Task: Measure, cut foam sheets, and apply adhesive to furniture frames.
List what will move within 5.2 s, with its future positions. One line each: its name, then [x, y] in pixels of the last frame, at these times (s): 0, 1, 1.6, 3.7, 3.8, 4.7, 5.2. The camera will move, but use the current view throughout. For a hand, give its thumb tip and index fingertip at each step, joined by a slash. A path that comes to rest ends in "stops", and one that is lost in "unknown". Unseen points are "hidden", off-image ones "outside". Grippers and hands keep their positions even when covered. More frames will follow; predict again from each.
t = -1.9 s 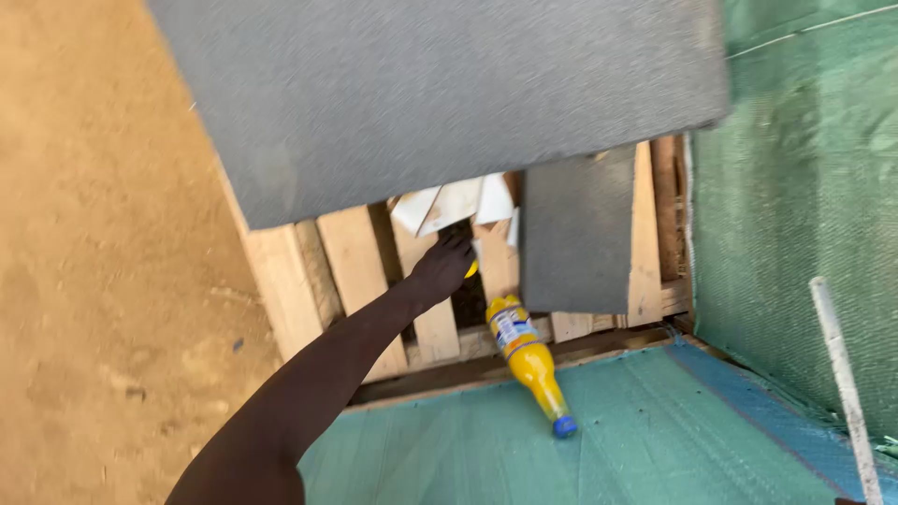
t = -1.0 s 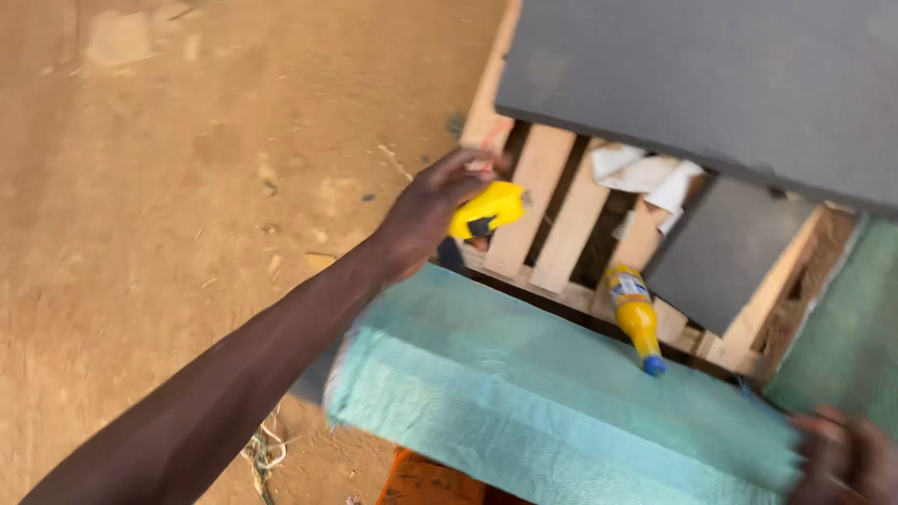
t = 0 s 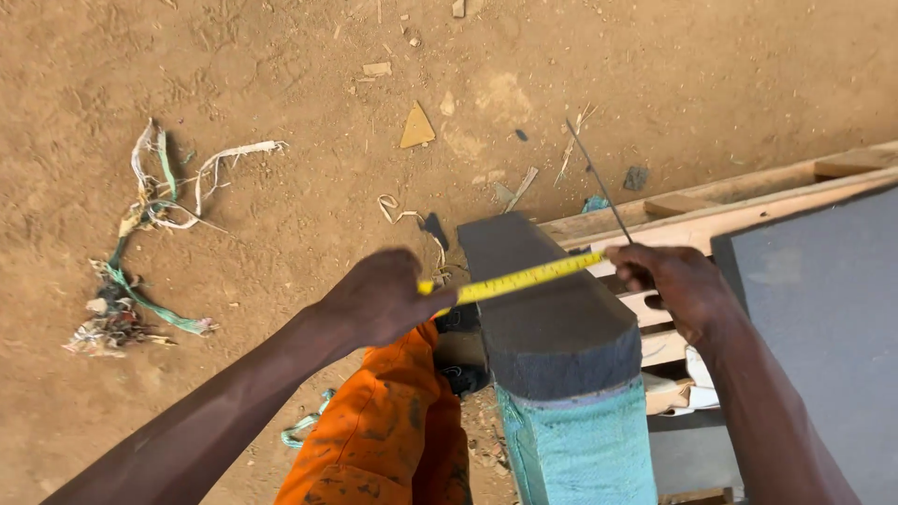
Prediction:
yellow tape measure: [424, 290] [462, 319] [455, 238] outside outside outside outside
long thin metal blade: [600, 185] [600, 243] [701, 97] outside outside outside outside
large dark grey foam sheet: [828, 323] [828, 323] [828, 323] outside outside outside outside
left hand: [461, 291]/[407, 305] [462, 315]/[473, 331] [483, 249]/[478, 250] outside outside outside outside
right hand: [609, 251]/[615, 267] [603, 289]/[622, 311] [658, 254]/[653, 282] outside outside outside outside

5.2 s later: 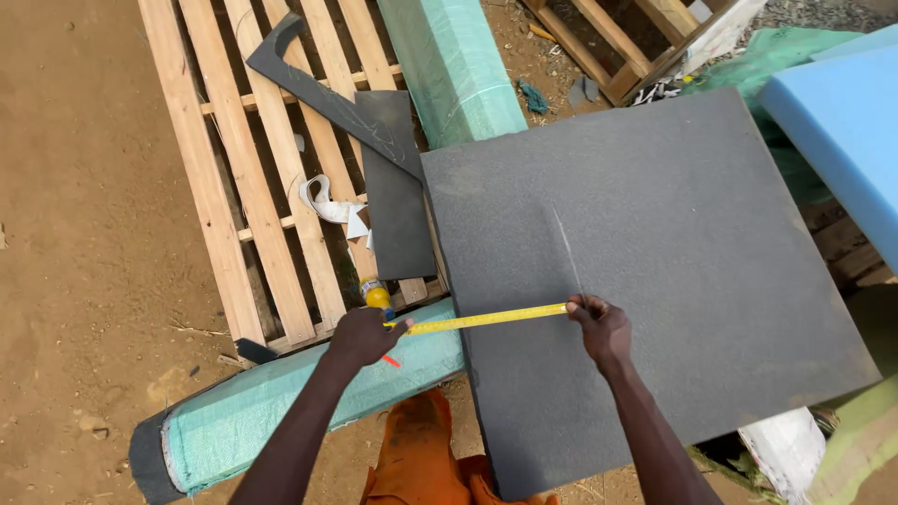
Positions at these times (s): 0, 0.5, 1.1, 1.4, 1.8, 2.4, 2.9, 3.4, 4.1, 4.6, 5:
yellow tape measure: [382, 328] [410, 293] [426, 273] [412, 273] [407, 275] [428, 268] [429, 222] [412, 181] [427, 236] [428, 208] [423, 198]
long thin metal blade: [568, 252] [528, 221] [589, 224] [613, 254] [536, 224] [520, 221] [534, 245] [531, 205] [538, 259] [539, 230] [537, 220]
left hand: [410, 320]/[383, 338] [425, 295]/[426, 297] [440, 272]/[441, 271] [429, 273]/[431, 271] [425, 269]/[421, 276] [439, 263]/[440, 265] [440, 224]/[441, 230] [422, 178]/[424, 183] [435, 233]/[442, 237] [439, 204]/[433, 214] [432, 196]/[435, 200]
right hand: [566, 304]/[569, 300] [530, 267]/[532, 263] [555, 254]/[557, 245] [606, 245]/[593, 238] [540, 242]/[532, 238] [529, 247]/[524, 223] [522, 207]/[521, 196] [516, 164]/[514, 150] [521, 220]/[513, 194] [516, 192]/[509, 168] [519, 182]/[512, 159]

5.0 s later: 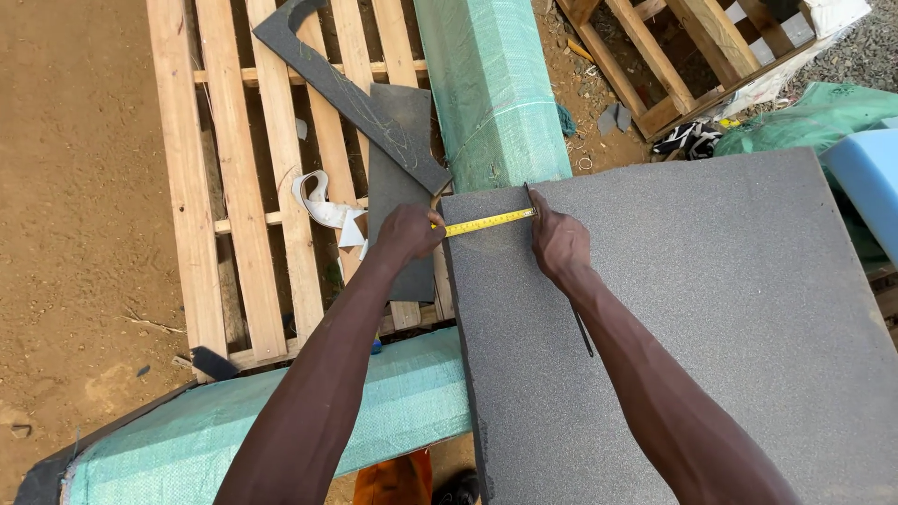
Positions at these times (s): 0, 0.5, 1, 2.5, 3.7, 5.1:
yellow tape measure: [431, 227] [424, 221] [426, 220] outside outside outside
long thin metal blade: [558, 269] [570, 262] [565, 264] outside outside outside
left hand: [442, 226]/[444, 230] [436, 222]/[436, 223] [437, 221]/[439, 222] outside outside outside
right hand: [543, 223]/[539, 195] [557, 213]/[554, 184] [545, 213]/[544, 185] outside/[608, 467] outside/[619, 489] outside

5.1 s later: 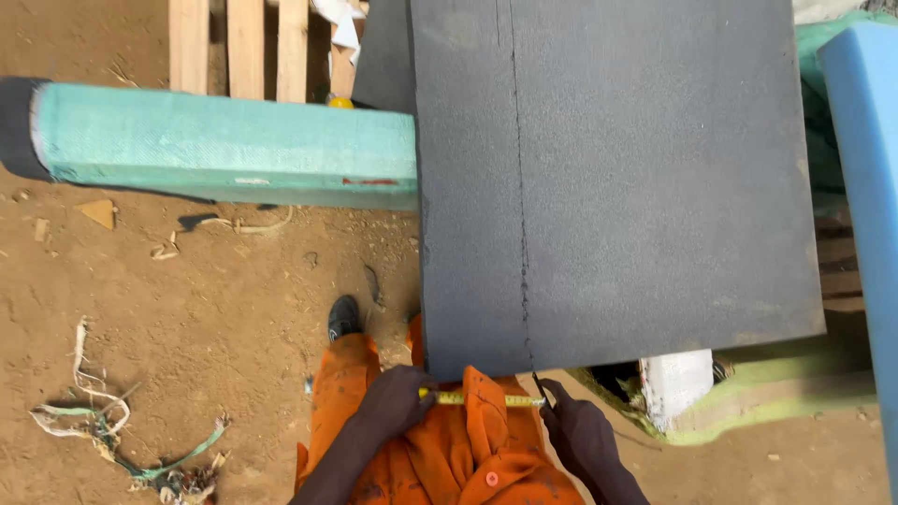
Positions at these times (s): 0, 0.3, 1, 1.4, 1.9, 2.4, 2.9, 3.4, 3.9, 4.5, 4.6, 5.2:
yellow tape measure: [422, 394] [414, 317] [389, 67] [403, 76] [396, 83] [394, 78] [394, 82] [377, 82] [361, 93] [350, 79] [357, 106] [406, 282]
long thin metal blade: [542, 393] [558, 346] [542, 169] outside outside [520, 26] [524, 54] [521, 114] [519, 196] [531, 245] [530, 243] [536, 229]
large dark grey foam sheet: [610, 168] [610, 168] [610, 168] [624, 165] [617, 157] [616, 151] [616, 138] [597, 128] [595, 130] [592, 104] [589, 105] [585, 99]
left hand: [437, 393]/[440, 392] [439, 303]/[422, 307] [433, 32]/[404, 61] [454, 55]/[440, 61] [443, 67]/[436, 63] [443, 53]/[435, 50] [438, 49]/[432, 38] [422, 51]/[414, 43] [394, 50]/[389, 43] [379, 35]/[366, 43] [373, 39]/[351, 66] [444, 248]/[438, 240]
right hand: [543, 406]/[543, 380] [542, 334]/[544, 312] [572, 217]/[547, 233] [552, 46]/[555, 58] [532, 25]/[540, 33] [530, 55]/[534, 62] [529, 77]/[534, 82] [531, 153]/[539, 168] [530, 219]/[534, 220] [544, 285]/[551, 289] [544, 280]/[551, 285] [554, 265]/[559, 271]

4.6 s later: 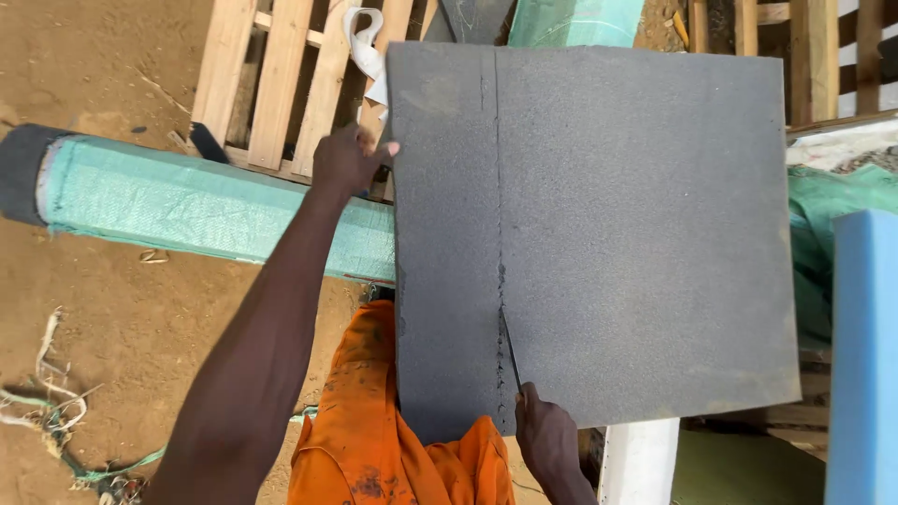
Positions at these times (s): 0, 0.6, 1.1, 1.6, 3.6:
yellow tape measure: [370, 195] [383, 382] [359, 377] [364, 365] [232, 410]
long thin metal blade: [512, 353] [520, 348] [506, 384] [501, 369] [600, 364]
large dark grey foam sheet: [596, 236] [594, 231] [577, 225] [580, 206] [572, 173]
left hand: [399, 145]/[373, 155] [427, 360]/[423, 339] [402, 345]/[394, 325] [406, 339]/[401, 318] [255, 366]/[251, 355]
right hand: [518, 398]/[523, 401] [530, 392]/[533, 394] [515, 421]/[521, 412] [515, 415]/[523, 420] [563, 426]/[550, 408]

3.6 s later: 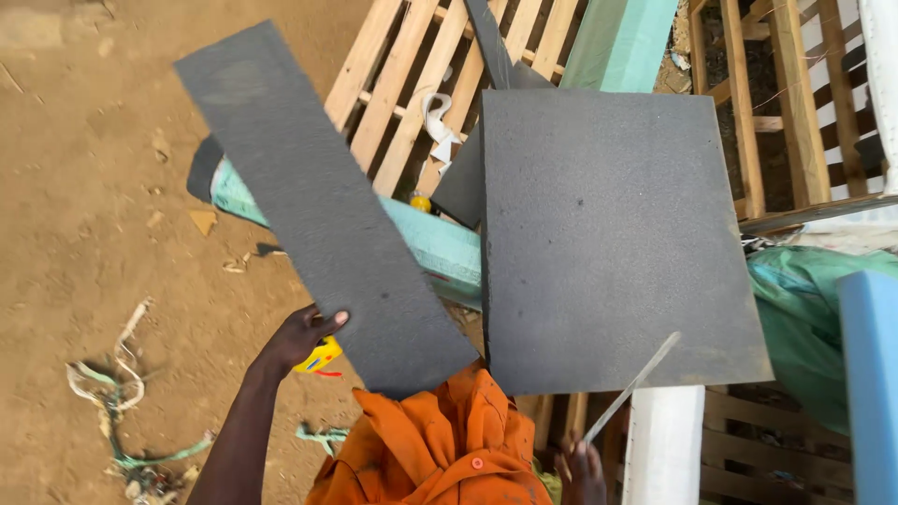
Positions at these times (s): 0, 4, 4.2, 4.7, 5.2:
yellow tape measure: [319, 353] outside outside outside outside
narrow dark grey foam strip: [320, 217] outside outside outside outside
yellow adhesive bottle with blue cap: hidden [324, 12] outside outside outside
left hand: [345, 315]/[337, 317] outside outside outside outside
right hand: [593, 448]/[579, 434] [339, 107]/[326, 124] [345, 17]/[340, 32] outside outside

